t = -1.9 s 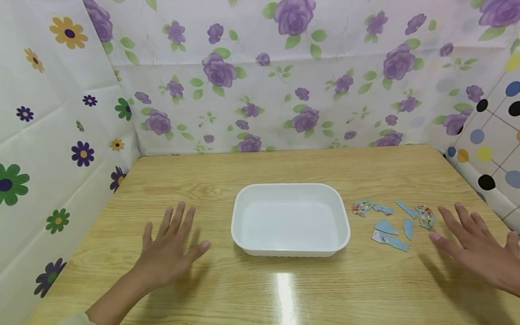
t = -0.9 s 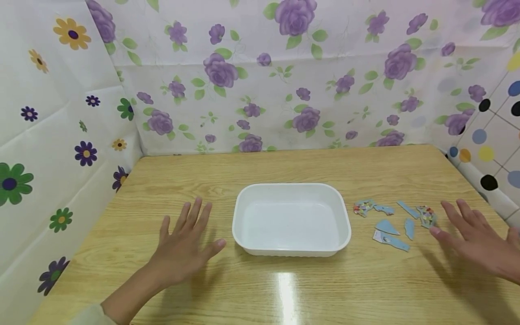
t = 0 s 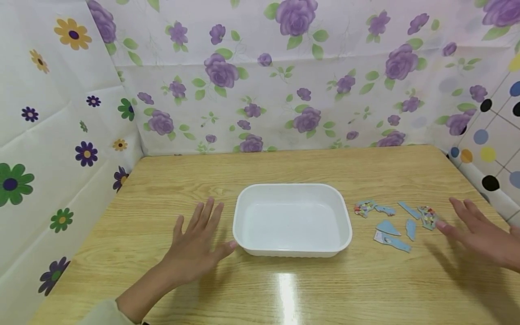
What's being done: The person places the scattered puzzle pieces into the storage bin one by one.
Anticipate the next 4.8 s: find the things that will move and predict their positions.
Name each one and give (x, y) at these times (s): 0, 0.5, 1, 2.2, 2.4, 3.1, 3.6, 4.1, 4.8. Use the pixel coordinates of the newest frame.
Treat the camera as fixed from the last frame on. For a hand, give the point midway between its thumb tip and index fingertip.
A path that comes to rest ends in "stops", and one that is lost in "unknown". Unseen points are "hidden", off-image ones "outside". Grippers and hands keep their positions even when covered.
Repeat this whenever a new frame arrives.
right hand: (441, 207) (440, 200) (438, 200) (441, 199) (439, 198) (438, 199) (437, 201) (434, 205) (422, 210)

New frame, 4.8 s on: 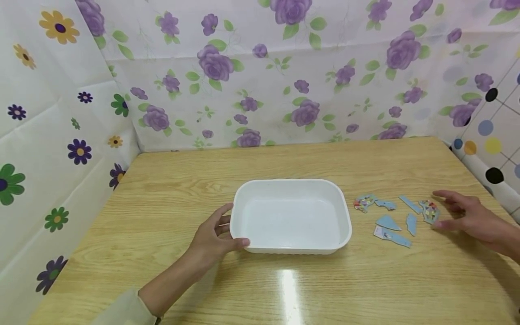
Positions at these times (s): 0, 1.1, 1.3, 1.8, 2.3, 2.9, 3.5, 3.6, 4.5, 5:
blue piece with colorful pattern: (430, 211) (429, 211) (429, 211) (436, 206) (439, 196) (436, 188) (429, 183) (426, 180) (406, 173) (391, 167)
right hand: (423, 205) (418, 211) (417, 210) (425, 203) (430, 193) (426, 186) (422, 181) (419, 178) (398, 171) (384, 166)

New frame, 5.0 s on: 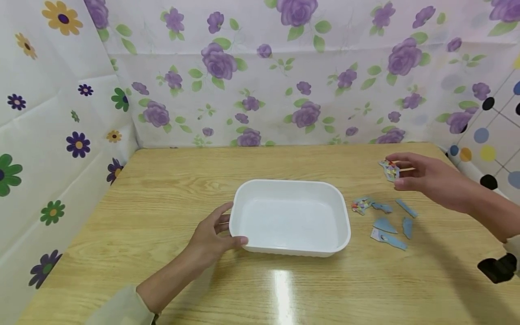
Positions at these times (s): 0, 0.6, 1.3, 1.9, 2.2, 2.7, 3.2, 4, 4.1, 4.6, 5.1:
blue piece with colorful pattern: (390, 170) (368, 165) (332, 167) (307, 173) (296, 177) (284, 179) (271, 183) (258, 198) (257, 200) (252, 208) (258, 218)
right hand: (383, 169) (360, 164) (327, 167) (302, 174) (292, 177) (280, 179) (267, 184) (254, 199) (252, 201) (246, 202) (249, 199)

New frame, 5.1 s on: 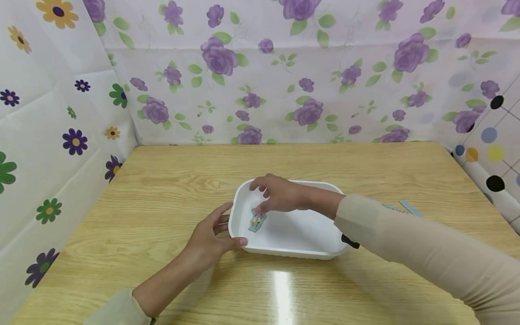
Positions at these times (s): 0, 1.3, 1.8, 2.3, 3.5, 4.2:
right hand: (249, 199) (274, 189) (289, 184) (297, 181) (338, 166) (382, 173)

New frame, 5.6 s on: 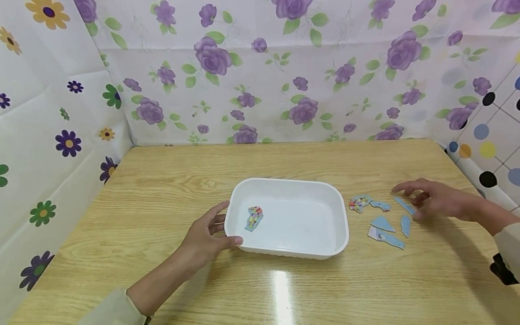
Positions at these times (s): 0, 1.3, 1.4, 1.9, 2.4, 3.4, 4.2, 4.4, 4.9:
narrow light blue strip piece: (405, 205) (406, 206) (406, 206) (407, 205) (414, 194) (409, 179) (396, 172) (393, 172) (387, 168)
right hand: (395, 202) (396, 205) (396, 205) (398, 204) (402, 193) (399, 178) (386, 172) (384, 172) (378, 168)

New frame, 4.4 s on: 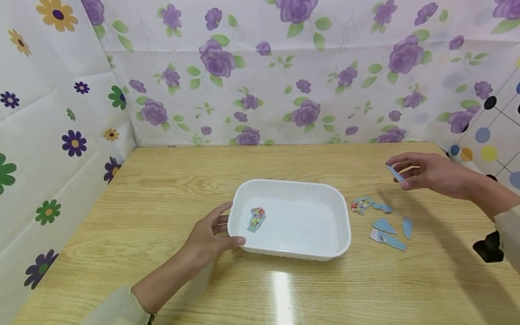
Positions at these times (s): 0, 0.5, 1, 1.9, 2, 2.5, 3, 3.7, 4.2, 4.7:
narrow light blue strip piece: (395, 173) (390, 170) (376, 168) (349, 172) (347, 172) (337, 175) (326, 178) (306, 180) (294, 187) (287, 200)
right hand: (386, 174) (380, 170) (367, 170) (340, 174) (339, 175) (329, 177) (319, 180) (299, 182) (289, 190) (282, 203)

